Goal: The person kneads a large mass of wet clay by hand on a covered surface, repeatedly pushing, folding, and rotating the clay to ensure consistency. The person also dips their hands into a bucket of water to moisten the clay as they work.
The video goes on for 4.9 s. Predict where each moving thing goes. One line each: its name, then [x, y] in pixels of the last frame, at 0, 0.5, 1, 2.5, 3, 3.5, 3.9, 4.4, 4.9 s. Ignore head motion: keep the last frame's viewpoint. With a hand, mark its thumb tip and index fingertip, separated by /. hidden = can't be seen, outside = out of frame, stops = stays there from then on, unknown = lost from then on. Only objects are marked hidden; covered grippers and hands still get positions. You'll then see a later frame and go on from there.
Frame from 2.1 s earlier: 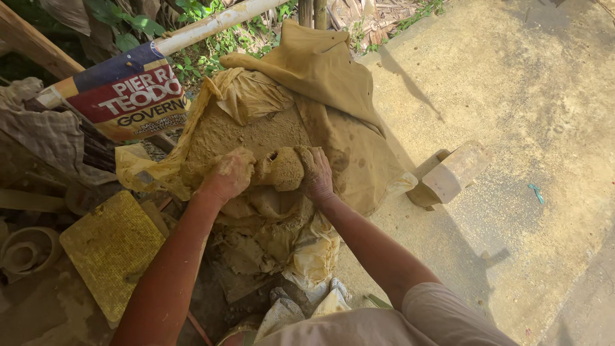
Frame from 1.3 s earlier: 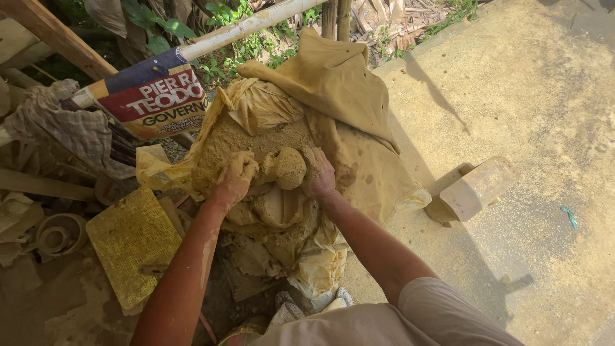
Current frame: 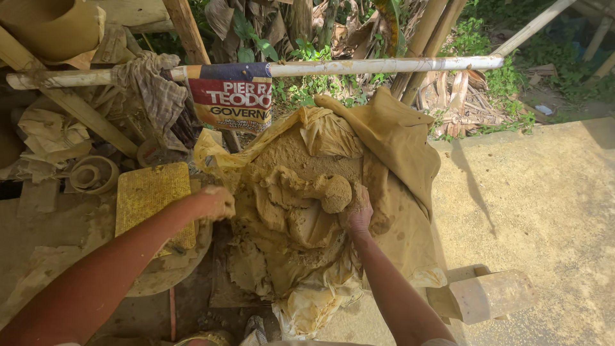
kneaded roll of brown clay: [306, 194] [306, 193] [297, 205] [310, 188] [312, 178] [304, 210] [313, 181] [306, 232] [306, 230]
left hand: [229, 216]/[230, 213] [275, 159]/[267, 141] [309, 248]/[272, 207] [295, 241]/[282, 213] [305, 210]/[306, 148] [292, 217]/[293, 190] [306, 183]/[297, 167] [276, 250]/[284, 231] [280, 239]/[289, 218]
right hand: [338, 196]/[348, 181] [334, 196]/[344, 180] [326, 194]/[338, 180] [335, 181]/[321, 162] [315, 182]/[333, 154] [308, 229]/[328, 191] [331, 182]/[338, 167] [319, 281]/[328, 248] [319, 289]/[323, 246]

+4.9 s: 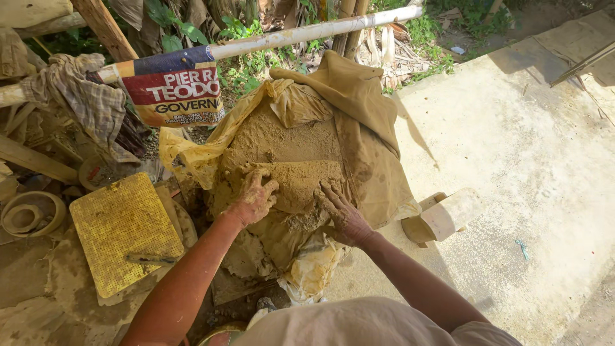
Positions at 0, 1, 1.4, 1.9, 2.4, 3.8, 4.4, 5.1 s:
kneaded roll of brown clay: [293, 185] [287, 185] [288, 186] [295, 184] [295, 182] [296, 152] [306, 196] [311, 157]
left hand: [268, 204]/[272, 182] [231, 250]/[224, 246] [138, 230]/[115, 213] [52, 166]/outside unknown
right hand: [319, 231]/[314, 192] [316, 176]/[323, 149] [320, 179]/[316, 163] [326, 181]/[322, 164] [328, 179]/[323, 163] [309, 159]/[316, 136] [316, 225]/[334, 175] [319, 165]/[330, 145]

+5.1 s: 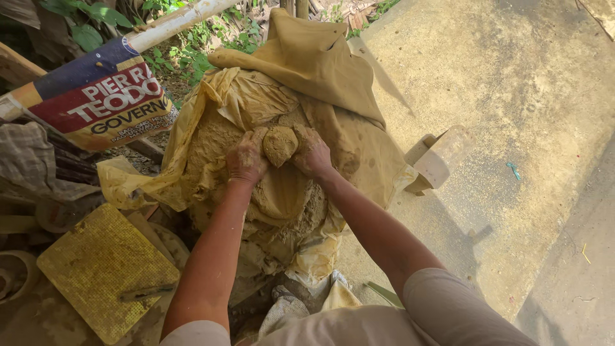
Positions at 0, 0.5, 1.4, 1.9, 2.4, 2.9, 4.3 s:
kneaded roll of brown clay: [280, 151] [290, 191] [283, 194] [283, 168] [273, 192] [266, 203] outside
yellow plastic sheet: [171, 171] [171, 171] [171, 171] [171, 171] [164, 184] [165, 196] [165, 196]
left hand: [257, 151]/[252, 133] [286, 205]/[288, 185] [288, 217]/[293, 173] [281, 175]/[271, 161] [220, 153]/[193, 124] [288, 245]/[236, 232] outside
right hand: [291, 160]/[297, 134] [317, 224]/[322, 178] [313, 227]/[311, 206] [297, 174]/[305, 148] [299, 198]/[313, 168] [292, 178]/[296, 159] outside

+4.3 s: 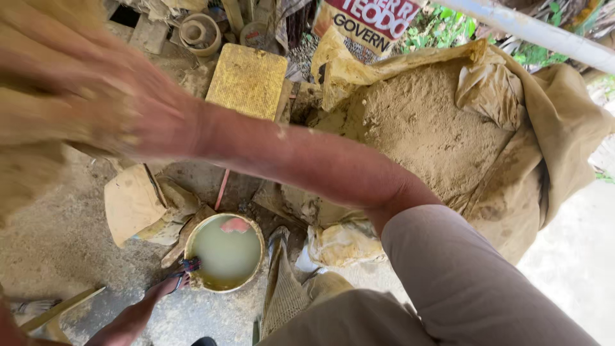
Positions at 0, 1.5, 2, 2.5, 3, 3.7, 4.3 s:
yellow plastic sheet: [370, 72] [370, 72] [369, 73] [357, 72] [397, 45] stops
left hand: [156, 257]/[128, 243] [340, 200]/[322, 177] [370, 120]/[373, 88] [351, 73]/[361, 70] [386, 97]/[393, 66] [367, 120]/[371, 101] [374, 120]/[371, 95]
right hand: [93, 136]/[28, 87] [364, 271]/[362, 247] [384, 173]/[388, 164] [397, 197]/[408, 178] [403, 172]/[405, 170] [406, 118]/[373, 126] [390, 109]/[366, 116]

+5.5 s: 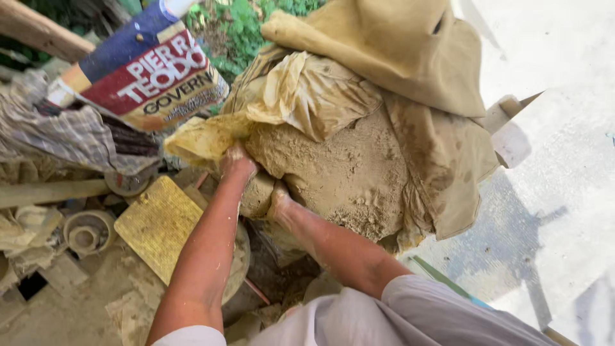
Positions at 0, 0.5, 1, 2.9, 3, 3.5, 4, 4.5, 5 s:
rough lump of brown clay: [258, 192] [259, 174] [254, 172] [371, 148] [378, 150] [380, 156] [392, 161] [397, 161] [410, 164]
left hand: [253, 158]/[240, 139] [258, 138]/[247, 133] [263, 131]/[244, 115] [261, 208]/[226, 171] [270, 187]/[243, 154] [278, 137]/[260, 118] [276, 152]/[259, 137] [264, 149]/[247, 138] [257, 148]/[243, 141]
right hand: [261, 173]/[259, 176] [251, 163]/[254, 161] [247, 168]/[254, 159] [379, 162]/[387, 111] [382, 177]/[395, 119] [378, 183]/[384, 140] [391, 185]/[394, 153] [400, 189]/[412, 148] [417, 191]/[414, 169]

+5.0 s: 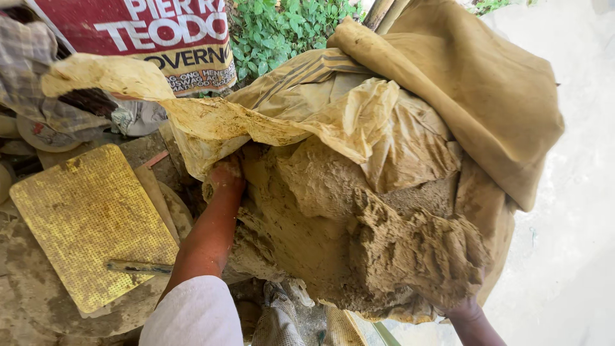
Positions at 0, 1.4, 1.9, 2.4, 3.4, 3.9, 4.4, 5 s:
rough lump of brown clay: [419, 252] [403, 207] [493, 345] [497, 270] [475, 297] [421, 266] [404, 259] [384, 255]
left hand: [237, 166]/[223, 152] outside outside/[438, 314] outside outside [367, 184]/[347, 138] [385, 260]/[365, 191] [348, 248]/[352, 213]
right hand: [415, 281]/[422, 258] [406, 221]/[427, 201] outside [448, 282]/[521, 226] outside outside/[472, 248] [411, 308]/[455, 230] [393, 268]/[419, 219]

